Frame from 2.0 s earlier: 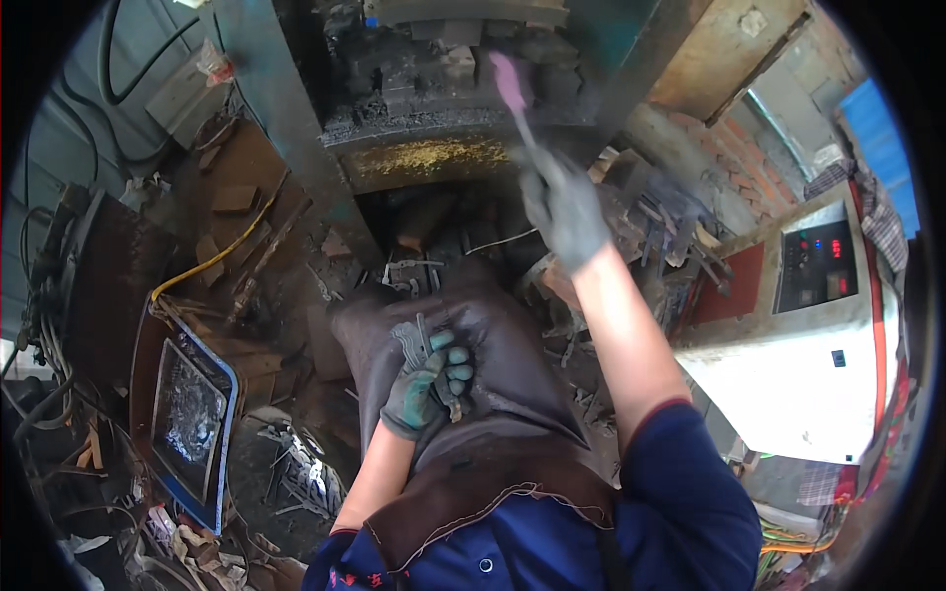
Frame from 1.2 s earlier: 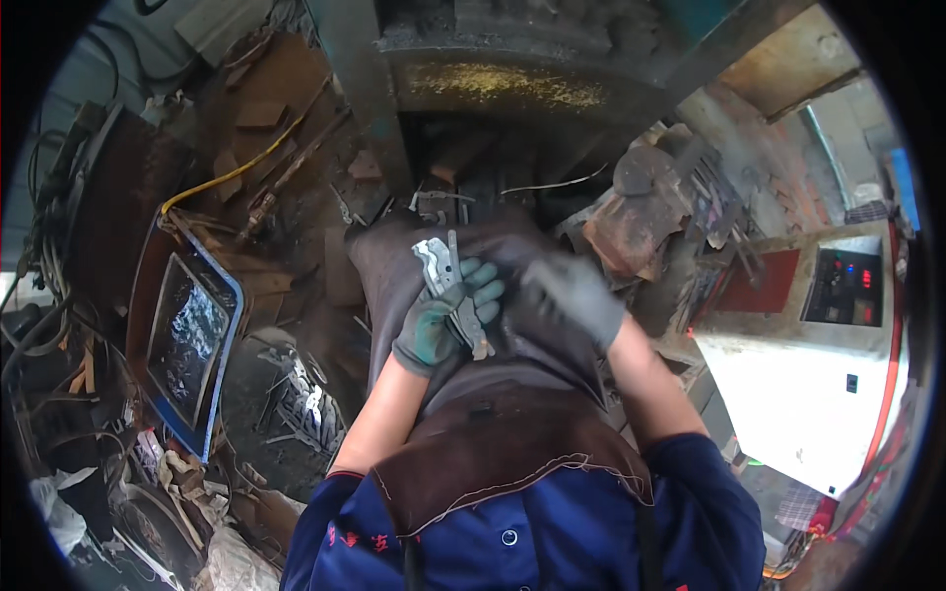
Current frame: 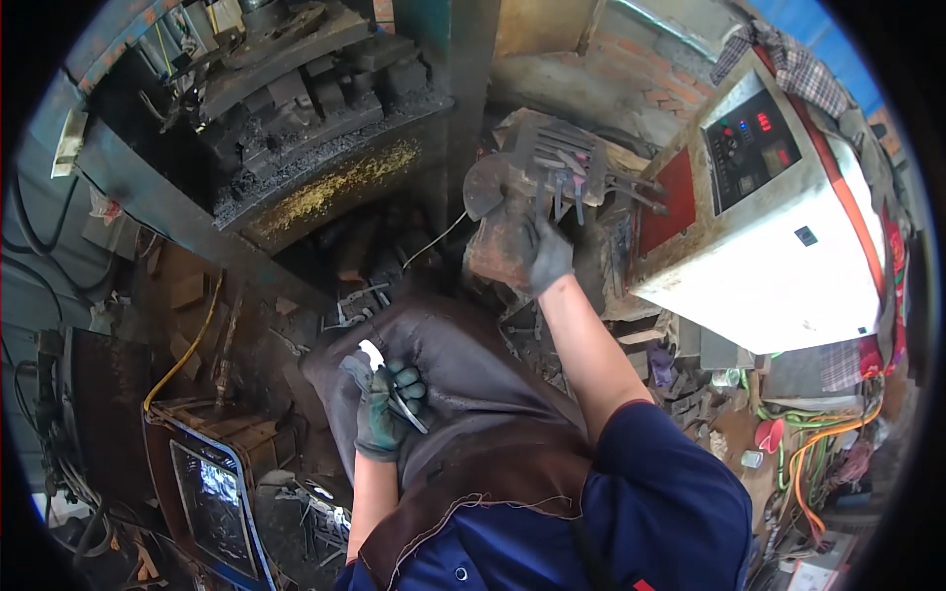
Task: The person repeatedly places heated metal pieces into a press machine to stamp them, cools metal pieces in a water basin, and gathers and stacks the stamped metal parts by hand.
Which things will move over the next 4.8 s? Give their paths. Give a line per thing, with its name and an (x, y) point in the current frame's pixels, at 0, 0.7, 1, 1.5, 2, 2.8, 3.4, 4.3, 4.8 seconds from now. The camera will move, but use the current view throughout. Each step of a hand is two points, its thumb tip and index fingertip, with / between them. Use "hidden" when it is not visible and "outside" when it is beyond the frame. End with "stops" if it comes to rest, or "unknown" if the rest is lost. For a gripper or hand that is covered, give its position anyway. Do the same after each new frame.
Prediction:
small bunch of metal plier blanks: (383, 381) (391, 378) (380, 385) (386, 383) (388, 382) (347, 392) (367, 387) (369, 382) (362, 394)
metal plier blank: hidden (289, 183) (139, 482) hidden hidden hidden hidden hidden hidden
metal plier blank: hidden hidden (562, 180) (579, 209) (300, 105) hidden hidden (297, 158) hidden
metal plier blank: hidden hidden hidden hidden hidden (363, 386) (579, 204) hidden hidden
left hand: (381, 371)/(398, 365) (392, 372)/(414, 364) (379, 376)/(396, 371) (387, 373)/(405, 368) (391, 377)/(410, 363) (360, 392)/(359, 357) (374, 386)/(375, 350) (375, 381)/(392, 355) (362, 383)/(374, 363)
right hand: (543, 214)/(534, 210) (327, 237)/(323, 254) (384, 247)/(375, 226) (582, 226)/(574, 216) (312, 104)/(304, 117) (406, 399)/(416, 390) (578, 229)/(564, 234) (333, 192)/(332, 196) (495, 225)/(488, 229)

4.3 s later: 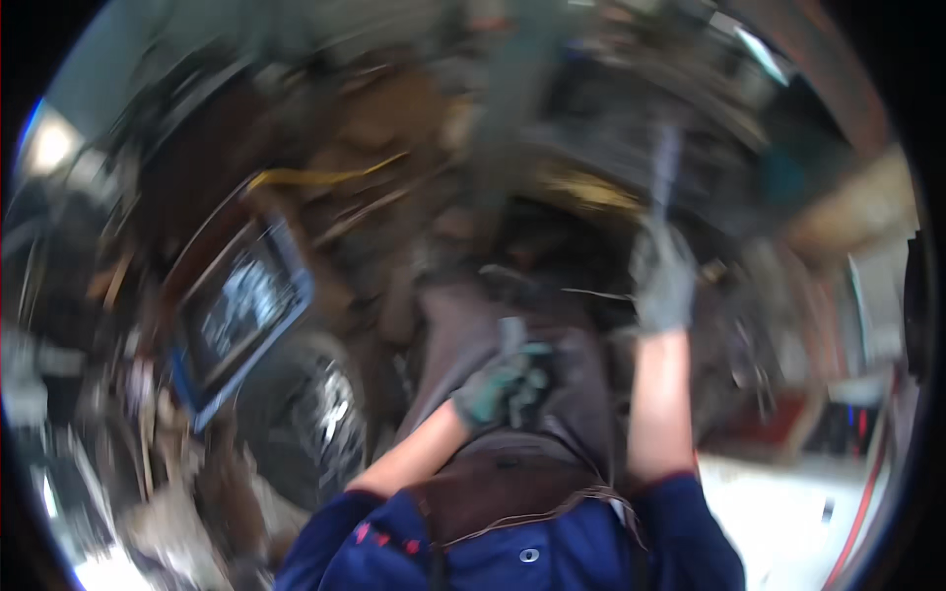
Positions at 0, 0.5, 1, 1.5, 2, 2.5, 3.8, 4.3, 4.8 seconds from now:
small bunch of metal plier blanks: (513, 355) (496, 357) (511, 354) (513, 356) (515, 357) (494, 350) (498, 354) (499, 345) (511, 355)
metal plier blank: hidden hidden (727, 331) (667, 121) (667, 120) hidden (637, 117) hidden hidden
metal plier blank: hidden hidden hidden hidden hidden (526, 344) hidden hidden (791, 350)
left hand: (522, 360)/(546, 351) (507, 350)/(524, 344) (517, 352)/(534, 338) (523, 351)/(544, 345) (516, 353)/(547, 339) (497, 332)/(520, 322) (509, 342)/(532, 334) (508, 340)/(531, 333) (516, 342)/(534, 332)
right hand: (650, 216)/(643, 216) (678, 330)/(671, 328) (706, 366)/(700, 357) (664, 136)/(658, 138) (697, 147)/(662, 164) (538, 395)/(534, 400) (630, 152)/(626, 142) (625, 268)/(617, 256) (725, 328)/(717, 330)

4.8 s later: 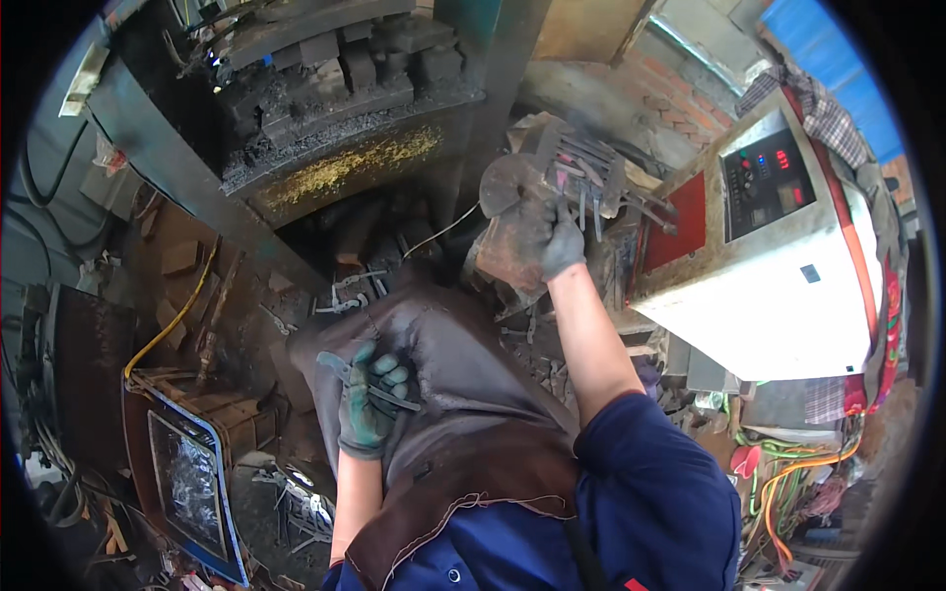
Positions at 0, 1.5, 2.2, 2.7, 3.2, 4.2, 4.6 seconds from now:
metal plier blank: (562, 186) hidden hidden (346, 86) hidden hidden hidden
metal plier blank: (582, 204) (582, 204) (582, 204) hidden hidden (389, 95) (311, 71)
metal plier blank: hidden (352, 373) (583, 203) stops
left hand: (357, 369)/(371, 346) (334, 378)/(361, 338) (336, 366)/(368, 338) (343, 362)/(384, 326) (297, 433)/(290, 404) (374, 380)/(373, 351) unknown
right hand: (562, 198)/(554, 206) (411, 389)/(407, 396) (532, 212)/(520, 220) (351, 105)/(341, 109) (340, 319)/(334, 317) (441, 141)/(427, 147) (325, 74)/(319, 87)

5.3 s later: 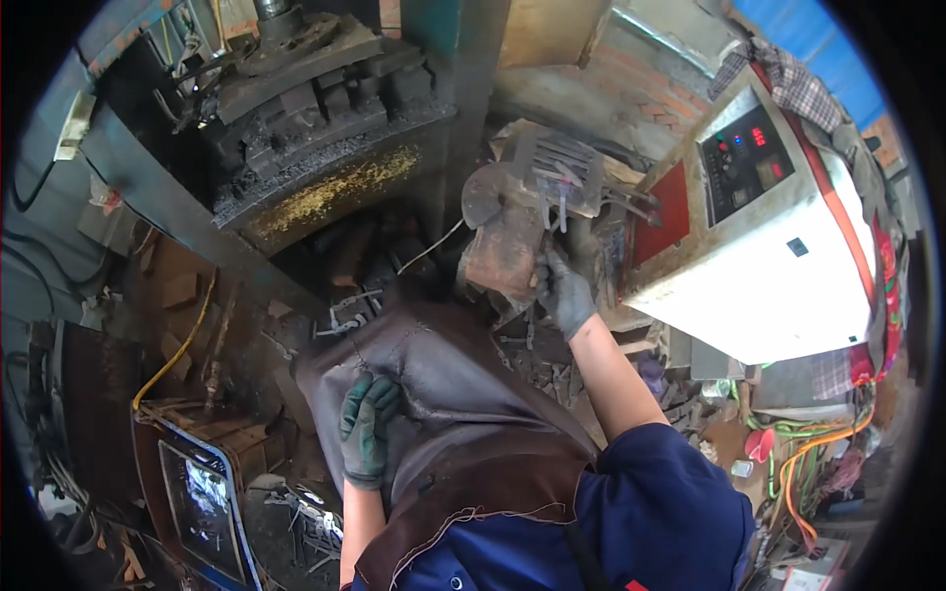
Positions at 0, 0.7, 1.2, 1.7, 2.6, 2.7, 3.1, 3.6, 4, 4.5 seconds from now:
metal plier blank: (293, 120) (290, 131) (235, 226) hidden hidden hidden hidden hidden hidden hidden
metal plier blank: (544, 204) hidden hidden hidden (285, 115) (283, 112) hidden hidden hidden hidden
metal plier blank: (563, 207) (563, 207) (563, 207) (563, 207) (563, 207) (563, 207) (563, 207) (563, 207) (533, 193) (546, 203)
left hand: (365, 404)/(367, 379) (281, 149)/(317, 154) (257, 291)/(284, 296) (210, 435)/(220, 415) (316, 373)/(316, 352) (319, 374)/(315, 354) (324, 370)/(320, 349) (310, 373)/(311, 353) (310, 370)/(312, 350) (305, 374)/(304, 355)
right hand: (552, 249)/(541, 257) (418, 350)/(414, 343) (449, 314)/(444, 319) (538, 268)/(529, 266) (306, 134)/(303, 143) (284, 123)/(282, 132) (371, 165)/(365, 189) (524, 249)/(514, 259) (536, 209)/(523, 220) (512, 259)/(499, 272)

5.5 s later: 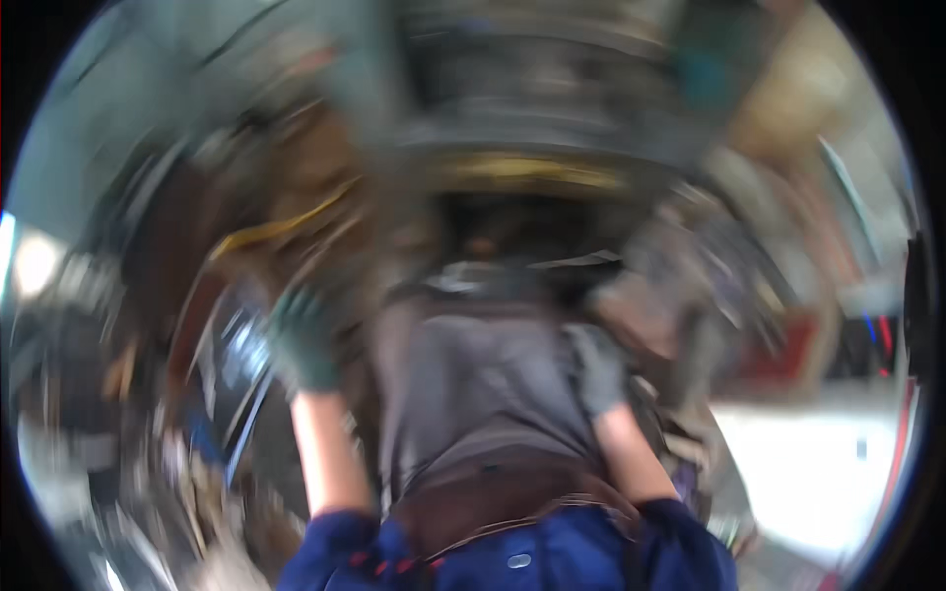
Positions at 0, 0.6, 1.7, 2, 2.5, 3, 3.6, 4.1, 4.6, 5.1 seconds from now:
metal plier blank: hidden (727, 290) (559, 79) (559, 81) (560, 83) (560, 85) (293, 232) hidden hidden hidden
left hand: (291, 306)/(302, 287) (474, 329)/(476, 311) (478, 341)/(476, 319) (480, 337)/(479, 317) (541, 99)/(560, 125) (562, 85)/(572, 97) (323, 283)/(364, 286) (330, 397)/(316, 401) (274, 400)/(274, 394) (395, 322)/(427, 319)
right hand: (580, 341)/(571, 329) (714, 311)/(698, 309) (573, 71)/(551, 91) (558, 284)/(550, 299) (537, 336)/(536, 337) (540, 330)/(542, 334) (563, 313)/(556, 318) (567, 307)/(561, 310) (546, 308)/(543, 317) (499, 375)/(494, 378)

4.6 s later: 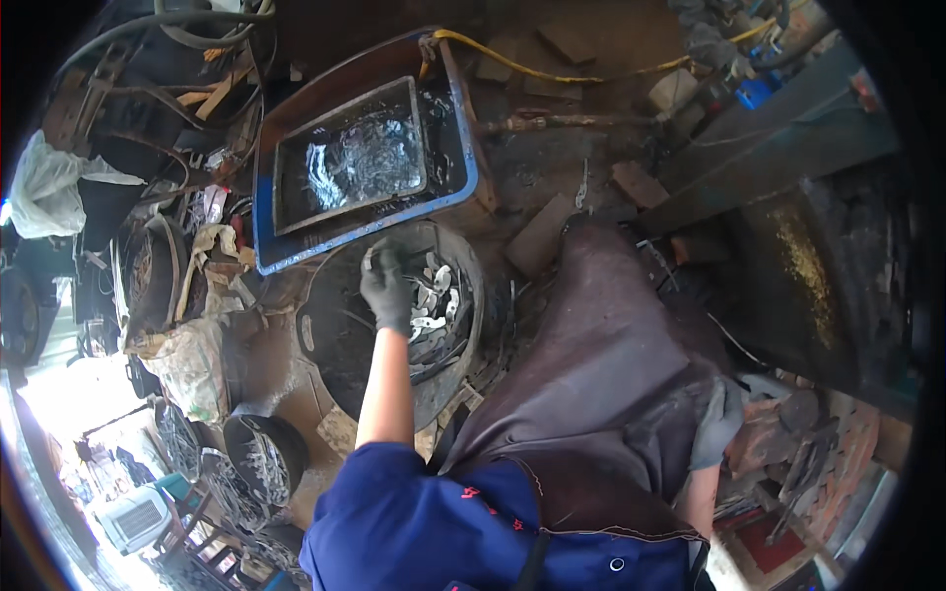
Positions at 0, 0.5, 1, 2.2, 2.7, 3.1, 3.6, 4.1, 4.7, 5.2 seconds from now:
metal plier blank: hidden (676, 367) (777, 476) (777, 474) hidden hidden hidden hidden hidden hidden
metal plier blank: hidden (645, 398) (668, 444) (780, 461) hidden hidden hidden hidden hidden hidden
large bunch of metal plier blanks: hidden hidden hidden hidden (437, 305) (440, 293) (449, 287) (456, 291) (328, 335) (564, 384)
left hand: (388, 248)/(390, 240) (660, 325)/(675, 340) (694, 417)/(701, 408) (697, 415)/(710, 392) (459, 366)/(438, 330) (440, 278)/(429, 260) (469, 311)/(432, 271) (466, 299)/(451, 289) (297, 317)/(309, 307) (573, 339)/(573, 322)
right hand: (717, 385)/(708, 387) (673, 428)/(662, 422) (769, 475)/(764, 469) (772, 463)/(772, 455) (759, 389)/(746, 373) (751, 385)/(741, 368) (743, 380)/(740, 368) (740, 380)/(731, 365) (739, 360)/(728, 338) (635, 397)/(592, 412)

